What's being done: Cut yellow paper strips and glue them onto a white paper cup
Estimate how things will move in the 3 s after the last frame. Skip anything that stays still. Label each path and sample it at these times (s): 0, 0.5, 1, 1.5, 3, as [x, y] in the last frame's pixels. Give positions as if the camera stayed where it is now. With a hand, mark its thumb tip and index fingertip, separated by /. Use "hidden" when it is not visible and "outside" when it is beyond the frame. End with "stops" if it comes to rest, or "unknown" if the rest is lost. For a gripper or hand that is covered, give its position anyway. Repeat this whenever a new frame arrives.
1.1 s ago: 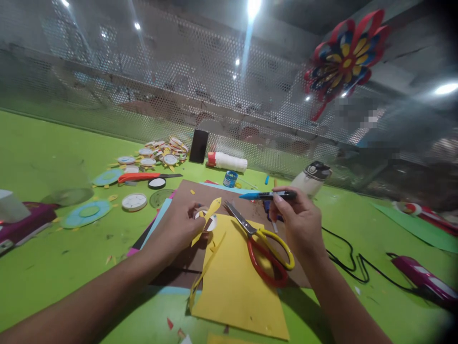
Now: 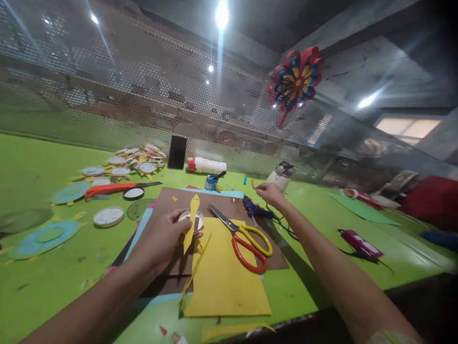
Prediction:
blue hot glue gun: [252, 207] [252, 206] [283, 184] [237, 222] [227, 235]
right hand: [253, 190]/[253, 188] [253, 209]/[253, 204] [277, 187]/[267, 187] [240, 234]/[237, 245] [233, 250]/[227, 245]

